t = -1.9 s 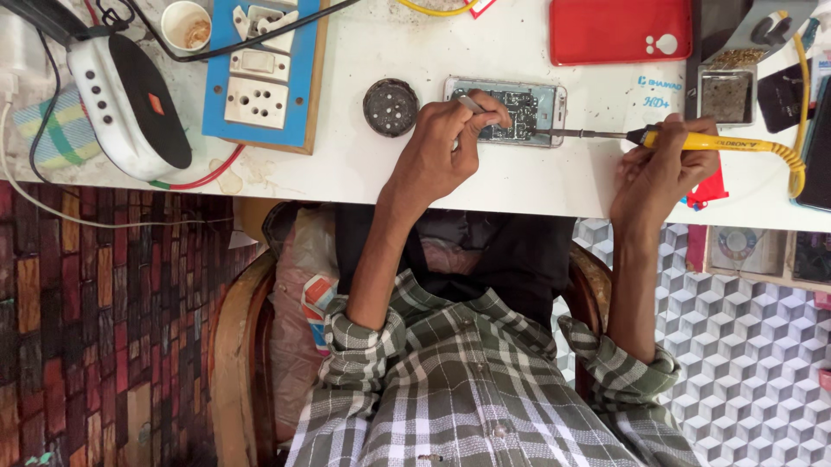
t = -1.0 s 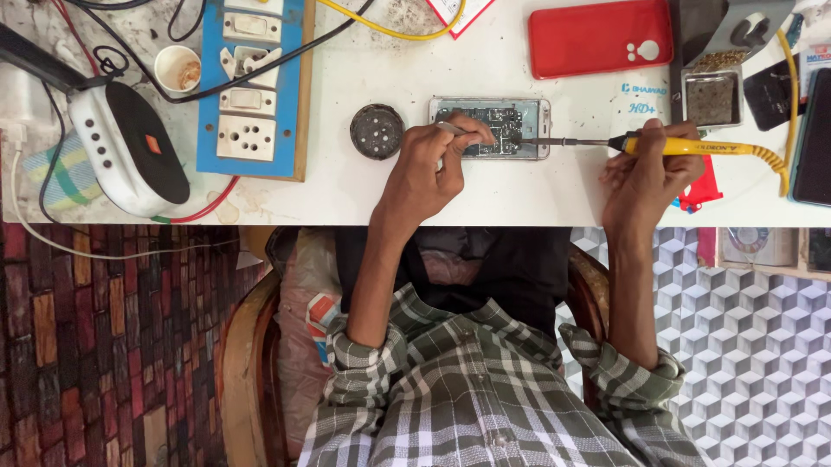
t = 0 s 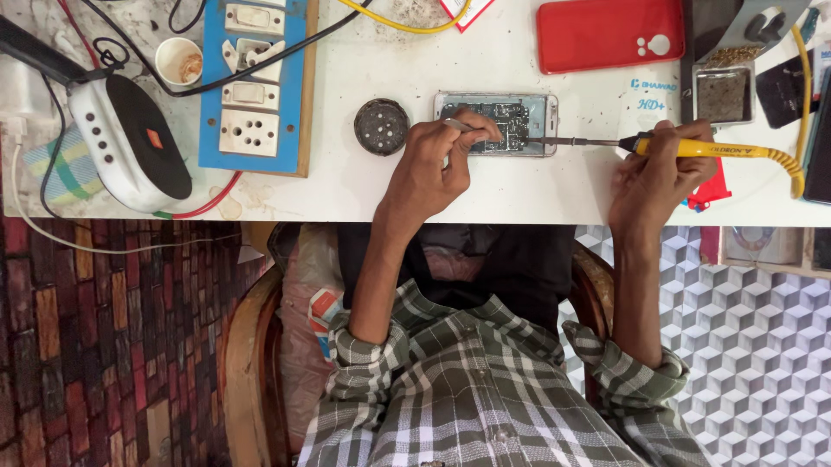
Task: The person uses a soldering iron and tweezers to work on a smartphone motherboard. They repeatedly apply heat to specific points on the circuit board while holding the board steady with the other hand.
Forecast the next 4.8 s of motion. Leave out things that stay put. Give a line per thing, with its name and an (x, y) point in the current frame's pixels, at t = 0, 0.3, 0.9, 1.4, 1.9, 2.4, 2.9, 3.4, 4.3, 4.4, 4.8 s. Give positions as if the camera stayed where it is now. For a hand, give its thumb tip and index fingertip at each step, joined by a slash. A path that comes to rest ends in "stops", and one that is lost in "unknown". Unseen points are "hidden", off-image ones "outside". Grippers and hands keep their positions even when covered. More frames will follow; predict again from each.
left hand: (466, 132)/(462, 143) (465, 135)/(474, 143) (462, 134)/(479, 138) (460, 133)/(479, 139) (460, 135)/(478, 139) (460, 132)/(481, 137) stops

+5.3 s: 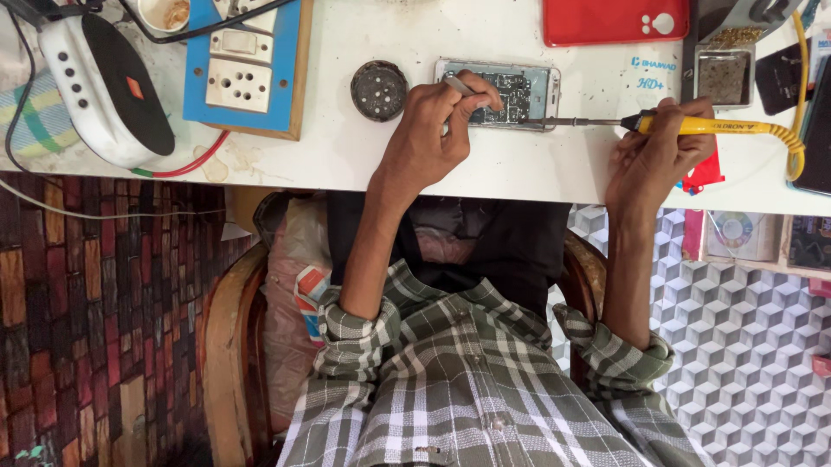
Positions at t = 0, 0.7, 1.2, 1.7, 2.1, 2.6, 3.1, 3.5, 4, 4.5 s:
left hand: (464, 99)/(489, 105) (470, 96)/(490, 102) (468, 99)/(486, 105) (472, 98)/(491, 101) (463, 99)/(489, 103) (466, 97)/(487, 105) (469, 97)/(490, 101) (469, 105)/(490, 102) (476, 99)/(472, 111) (470, 99)/(479, 106)
right hand: (676, 97)/(666, 123) (684, 98)/(668, 123) (687, 99)/(673, 119) (686, 96)/(672, 114) (690, 101)/(681, 114) (689, 99)/(679, 120) (693, 104)/(689, 112) stops

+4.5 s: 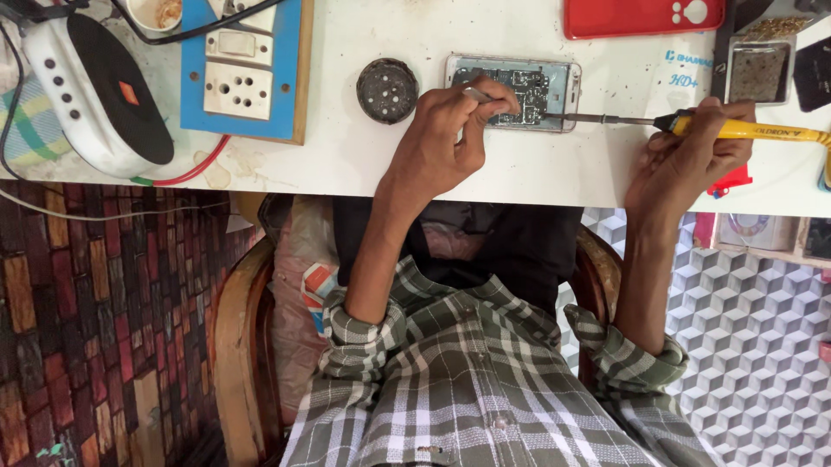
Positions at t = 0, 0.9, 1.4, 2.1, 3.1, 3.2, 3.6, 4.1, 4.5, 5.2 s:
yellow soldering iron: (679, 125) (679, 125) (682, 128) (665, 120) (658, 123) (659, 120) (659, 118) (649, 121) (645, 120) (659, 114)
right hand: (719, 105)/(712, 114) (720, 106)/(716, 119) (721, 103)/(705, 126) (699, 95)/(683, 120) (695, 97)/(685, 115) (694, 98)/(681, 118) (696, 93)/(678, 117) (683, 93)/(674, 114) (678, 93)/(664, 116) (703, 99)/(673, 107)

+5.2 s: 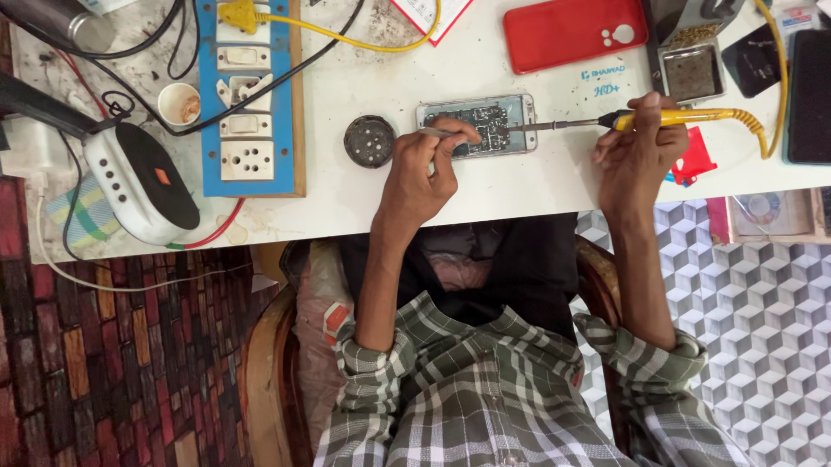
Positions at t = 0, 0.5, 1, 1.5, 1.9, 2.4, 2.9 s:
yellow soldering iron: (623, 121) (622, 122) (610, 125) (612, 117) (612, 122) stops
right hand: (658, 100)/(636, 112) (654, 98)/(640, 118) (635, 98)/(629, 118) (640, 94)/(631, 114) (634, 93)/(633, 112) (632, 97)/(634, 118) (630, 99)/(628, 121)

